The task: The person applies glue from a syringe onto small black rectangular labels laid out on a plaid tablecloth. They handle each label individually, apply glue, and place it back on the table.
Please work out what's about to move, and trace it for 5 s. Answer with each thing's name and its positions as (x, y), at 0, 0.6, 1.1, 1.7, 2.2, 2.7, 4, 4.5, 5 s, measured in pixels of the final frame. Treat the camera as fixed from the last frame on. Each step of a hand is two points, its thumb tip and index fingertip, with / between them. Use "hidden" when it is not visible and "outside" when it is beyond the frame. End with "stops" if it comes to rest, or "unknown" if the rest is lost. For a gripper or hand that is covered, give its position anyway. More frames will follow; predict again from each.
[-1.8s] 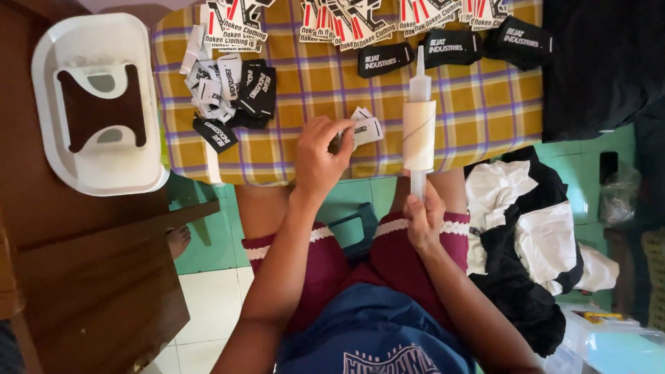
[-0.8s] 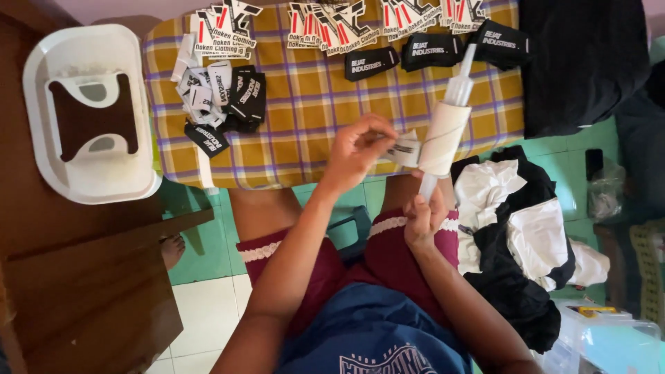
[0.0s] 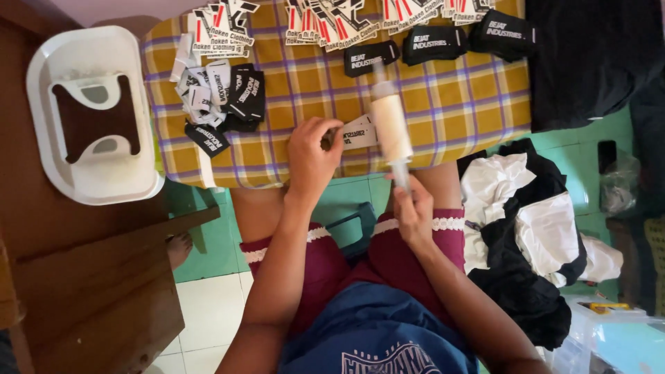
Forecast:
syringe with cardboard tube: (391, 128) (418, 132) (439, 136) (446, 136) (441, 135) (444, 136) (468, 105) (458, 90) (458, 90)
stack of black labels: (371, 58) (371, 58) (371, 58) (371, 58) (382, 59) (383, 62) (368, 69) (365, 92) (357, 122)
left hand: (341, 131)/(343, 128) (349, 131)/(339, 119) (358, 145)/(350, 129) (377, 46)/(383, 43) (388, 77)/(380, 55) (388, 78)/(387, 46) (380, 84)/(361, 58) (366, 110)/(366, 58) (370, 152)/(362, 62)
right hand: (399, 188)/(385, 180) (414, 189)/(401, 175) (434, 195)/(419, 187) (444, 194)/(431, 174) (442, 191)/(427, 172) (442, 192)/(429, 173) (530, 137)/(512, 127) (502, 105)/(507, 59) (368, 114)/(369, 71)

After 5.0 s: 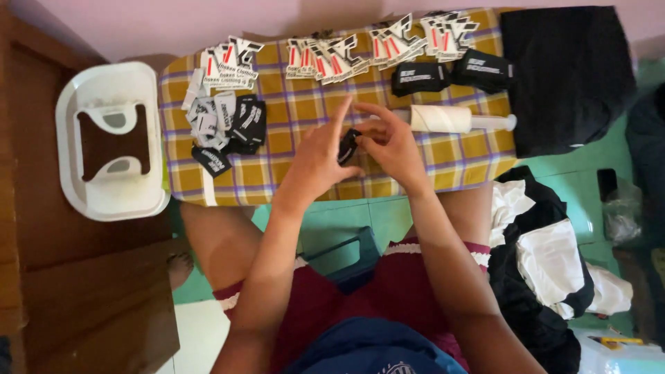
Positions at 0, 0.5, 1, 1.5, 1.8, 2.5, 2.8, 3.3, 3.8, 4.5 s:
stack of black labels: (348, 146) (338, 139) (335, 144) (328, 140) (315, 143) (335, 146) (340, 145) (343, 153) (350, 140) (343, 149)
left hand: (360, 175)/(349, 94) (332, 144)/(333, 119) (333, 146)/(333, 130) (334, 153)/(355, 120) (305, 121)/(330, 123) (332, 142)/(345, 172) (348, 146)/(354, 172) (366, 183)/(340, 109) (352, 145)/(349, 131) (334, 152)/(343, 144)
right hand: (358, 140)/(358, 101) (353, 143)/(343, 120) (344, 145)/(339, 137) (343, 151)/(350, 136) (326, 159)/(334, 150) (339, 156)/(337, 142) (341, 148)/(343, 138) (341, 153)/(341, 143) (368, 138)/(369, 130) (355, 150)/(348, 146)

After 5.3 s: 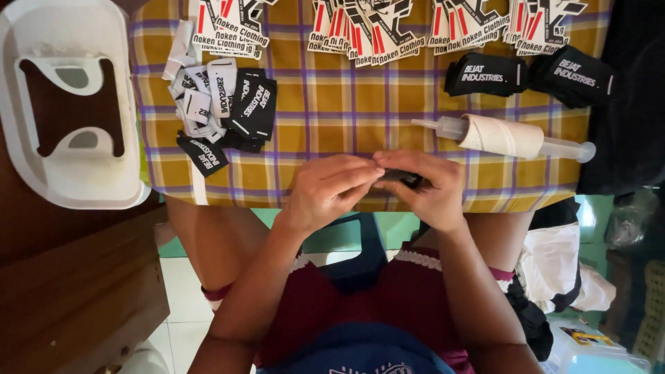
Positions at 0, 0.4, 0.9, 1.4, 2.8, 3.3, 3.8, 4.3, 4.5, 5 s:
syringe with cardboard tube: (502, 137) (502, 137) (502, 137) (502, 137) (391, 166) (401, 140) (410, 175) (394, 164) (406, 139) (418, 126)
stack of black labels: (395, 177) (395, 173) (385, 158) (383, 174) (382, 191) (385, 181) (381, 185) (380, 187) (379, 183) (260, 158)
left hand: (377, 177)/(387, 172) (368, 173)/(379, 160) (362, 162)/(366, 145) (366, 174)/(373, 161) (377, 199)/(372, 193) (378, 201)/(372, 191) (373, 201)/(365, 191) (374, 202)/(367, 192) (371, 206)/(363, 197) (296, 171)/(291, 176)
right hand: (368, 179)/(374, 161) (388, 171)/(391, 166) (397, 161)/(401, 155) (556, 169)/(548, 137) (433, 192)/(434, 186) (439, 170)/(443, 166) (441, 215)/(437, 207) (431, 197)/(436, 197) (437, 181)/(441, 176) (447, 169)/(455, 161)

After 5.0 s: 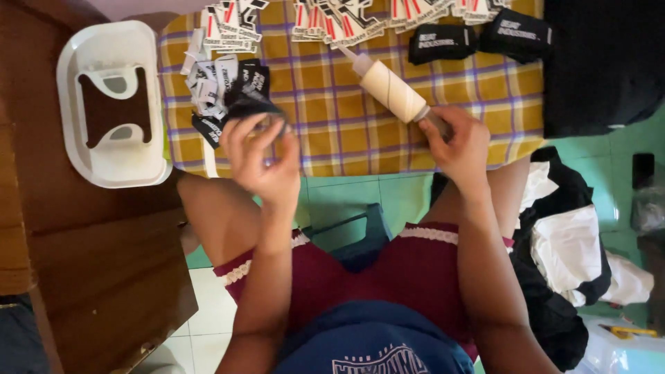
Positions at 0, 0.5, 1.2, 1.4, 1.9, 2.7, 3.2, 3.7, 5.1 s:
syringe with cardboard tube: (394, 91) (396, 87) (394, 98) (398, 95) (362, 109) (361, 103) (363, 100) (359, 120) (448, 56)
stack of black labels: (256, 110) (339, 117) (344, 121) (346, 124) (342, 131) (343, 129) (343, 127) (343, 142) (384, 60)
left hand: (287, 124)/(281, 123) (333, 137)/(333, 135) (339, 139)/(343, 139) (344, 145)/(347, 143) (342, 144)/(344, 145) (346, 146)/(345, 146) (344, 144)/(346, 146) (344, 145)/(345, 146) (374, 52)/(364, 47)
right hand: (422, 123)/(428, 115) (425, 119)/(434, 112) (422, 130)/(429, 120) (427, 128)/(434, 115) (395, 138)/(398, 125) (396, 125)/(402, 115) (396, 126)/(403, 114) (392, 138)/(399, 126) (467, 97)/(463, 99)

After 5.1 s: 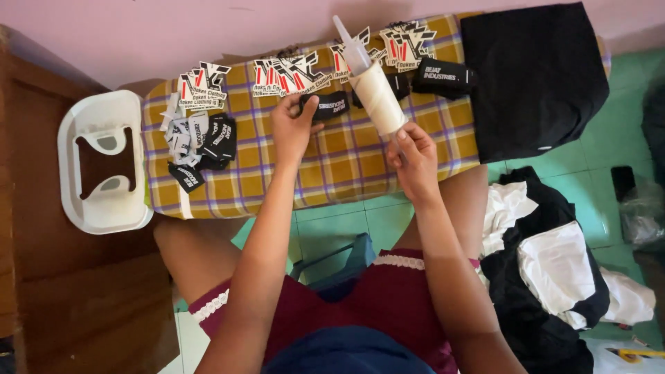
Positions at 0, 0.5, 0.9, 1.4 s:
syringe with cardboard tube: (378, 99) (374, 95) (362, 101) (364, 107)
left hand: (316, 100)/(310, 96) (321, 112)/(303, 95) (308, 115)/(304, 101) (276, 162)/(277, 157)
right hand: (402, 131)/(399, 133) (396, 132)/(393, 129) (388, 134)/(384, 129) (389, 136)/(389, 129)

